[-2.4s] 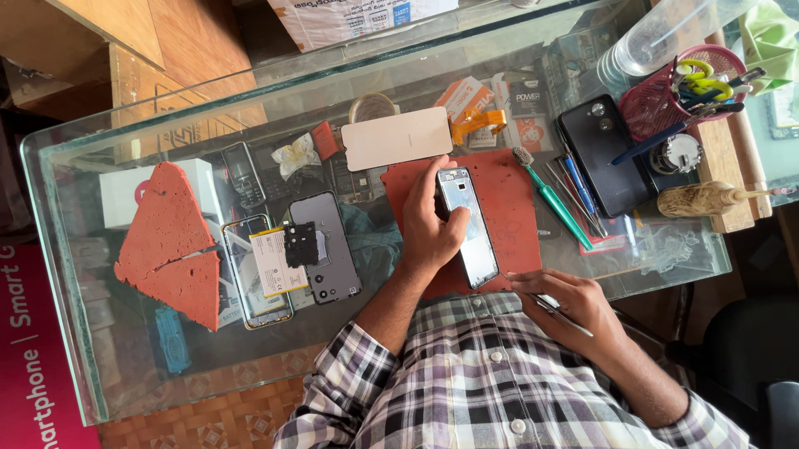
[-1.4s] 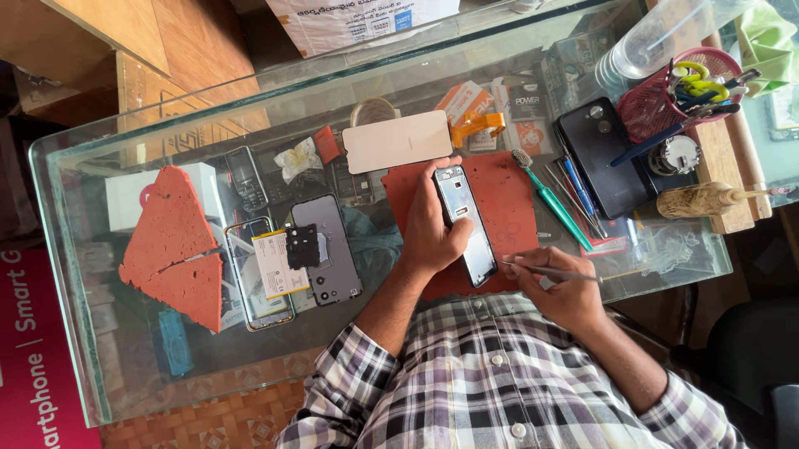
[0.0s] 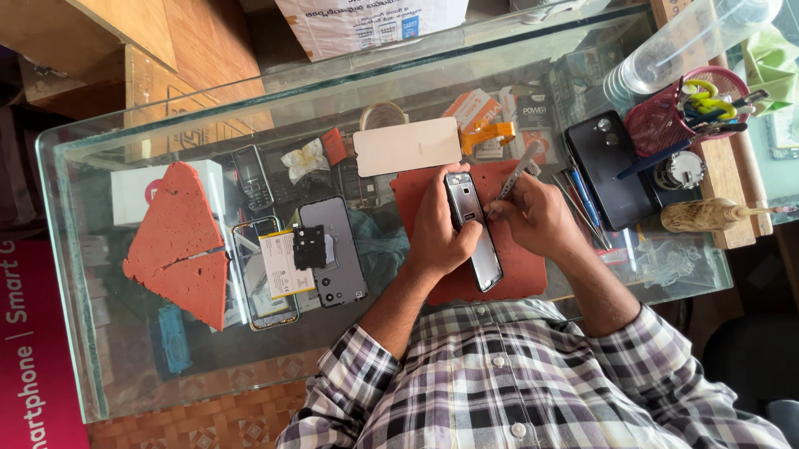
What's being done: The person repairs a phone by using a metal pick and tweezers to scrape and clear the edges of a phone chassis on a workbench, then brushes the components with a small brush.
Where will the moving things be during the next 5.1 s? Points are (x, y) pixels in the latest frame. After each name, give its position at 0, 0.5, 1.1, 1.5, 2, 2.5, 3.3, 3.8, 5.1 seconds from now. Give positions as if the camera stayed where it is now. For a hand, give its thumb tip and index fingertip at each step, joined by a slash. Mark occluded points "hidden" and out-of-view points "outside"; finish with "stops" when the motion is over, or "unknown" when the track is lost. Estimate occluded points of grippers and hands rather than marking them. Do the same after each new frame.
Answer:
metal tweezers: (516, 177) (506, 159) (501, 139) (504, 156) (533, 242) (553, 282) (534, 203) (529, 203) (533, 227)
right hand: (496, 204)/(504, 201) (489, 185)/(492, 176) (484, 172)/(484, 164) (486, 165)/(484, 159) (512, 231)/(505, 224) (527, 288)/(527, 283) (499, 203)/(503, 187) (502, 204)/(504, 188) (508, 228)/(504, 222)

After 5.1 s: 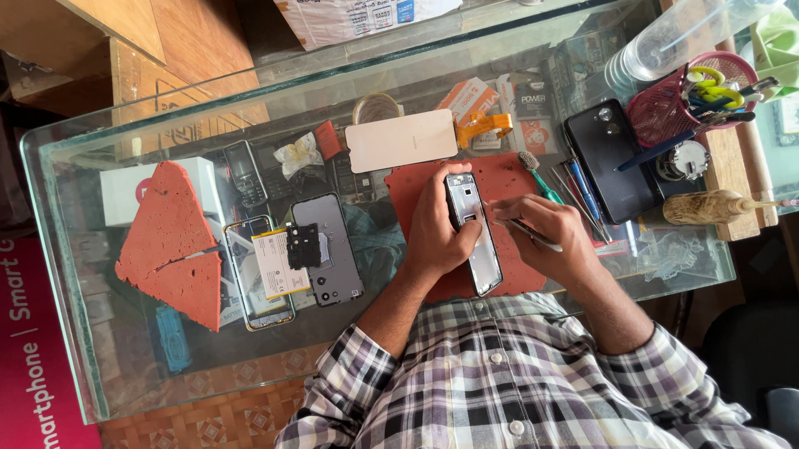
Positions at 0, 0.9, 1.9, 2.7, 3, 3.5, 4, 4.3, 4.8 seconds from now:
metal tweezers: (529, 232) (597, 294) (564, 230) stops
tan squeeze bottle with nozzle: (707, 207) (707, 207) (719, 211) (541, 223) (539, 223) (541, 230) (549, 241) stops
right hand: (507, 224)/(502, 219) (547, 265)/(545, 255) (689, 219)/(739, 212) (529, 232)/(547, 197) (525, 233)/(545, 198) (528, 241)/(545, 207) (535, 251)/(551, 219) stops

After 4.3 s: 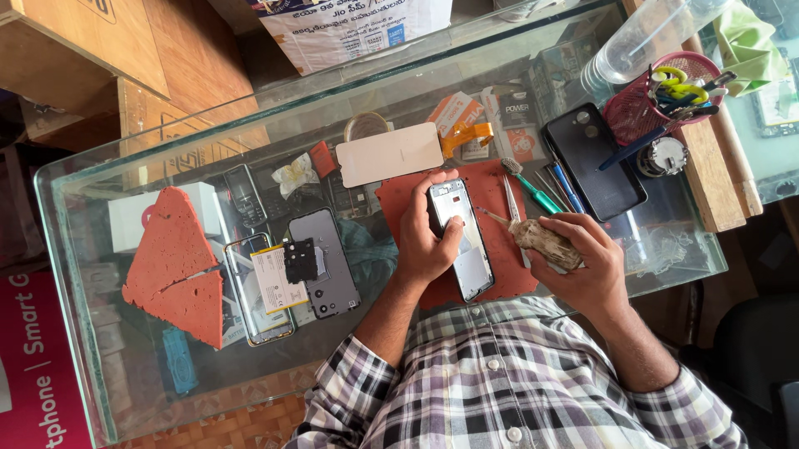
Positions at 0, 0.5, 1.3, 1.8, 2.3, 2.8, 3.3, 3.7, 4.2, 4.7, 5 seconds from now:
tan squeeze bottle with nozzle: (542, 242) (540, 242) (574, 290) (568, 294) (572, 290) (572, 283) (571, 265) (702, 201) (691, 188) stops
green toothbrush: (543, 200) (543, 200) (543, 200) (543, 200) (543, 200) (543, 200) (543, 200) (543, 200) (543, 200) (551, 161) (499, 185)
right hand: (530, 252)/(543, 219) (529, 254)/(539, 221) (567, 304)/(566, 271) (561, 311)/(558, 274) (564, 305)/(563, 270) (560, 297)/(563, 263) (566, 280)/(574, 247) (690, 213)/(742, 193) (646, 209)/(658, 204) (558, 196)/(560, 175) (515, 224)/(495, 182)

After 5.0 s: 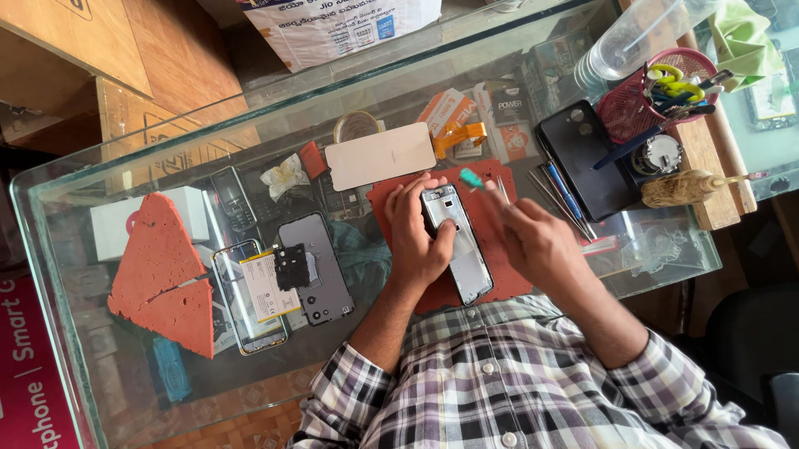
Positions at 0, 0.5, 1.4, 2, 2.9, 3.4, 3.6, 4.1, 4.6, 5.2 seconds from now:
metal tweezers: (503, 192) (503, 192) (503, 192) (503, 192) (503, 192) (503, 192) (503, 192) (503, 192) (503, 192) (496, 213)
green toothbrush: (492, 203) (501, 222) (500, 225) (525, 278) (483, 219) (479, 214) (495, 229) (480, 221) (535, 201) (524, 172)
right hand: (508, 225)/(488, 182) (511, 249)/(485, 208) (510, 252)/(478, 206) (541, 296)/(502, 247) (485, 237)/(470, 195) (480, 226)/(467, 187) (498, 248)/(477, 208) (481, 235)/(467, 197) (537, 228)/(523, 198) (510, 213)/(515, 190)

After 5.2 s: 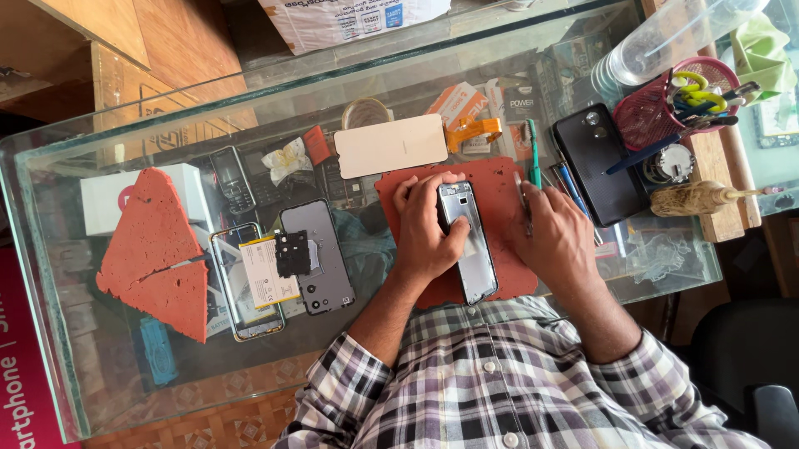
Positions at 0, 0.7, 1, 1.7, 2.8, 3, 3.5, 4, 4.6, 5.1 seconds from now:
metal tweezers: (523, 207) (505, 231) (503, 231) (501, 232) (482, 220) (479, 219) (478, 221) (476, 224) stops
right hand: (518, 212)/(525, 188) (493, 227)/(484, 201) (491, 228)/(483, 201) (492, 227)/(483, 200) (487, 226)/(479, 199) stops

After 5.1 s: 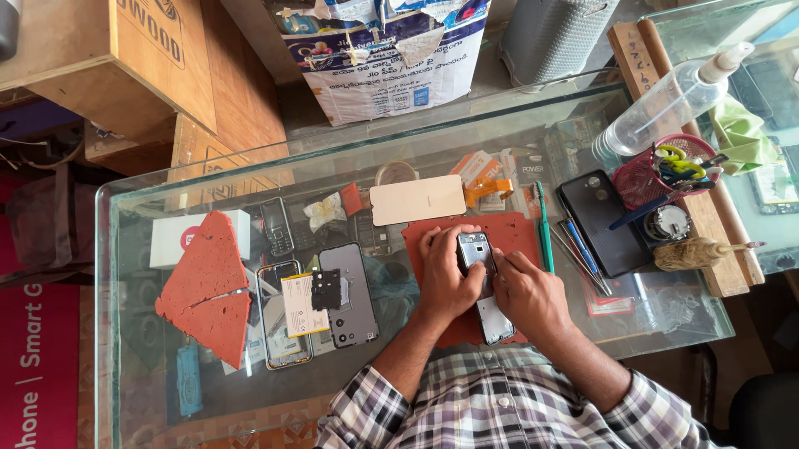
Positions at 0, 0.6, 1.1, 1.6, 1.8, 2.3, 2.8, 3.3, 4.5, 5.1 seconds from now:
metal tweezers: (493, 263) (493, 263) (490, 263) (493, 262) (493, 263) (491, 263) (491, 263) (491, 262) (490, 262) (499, 283)

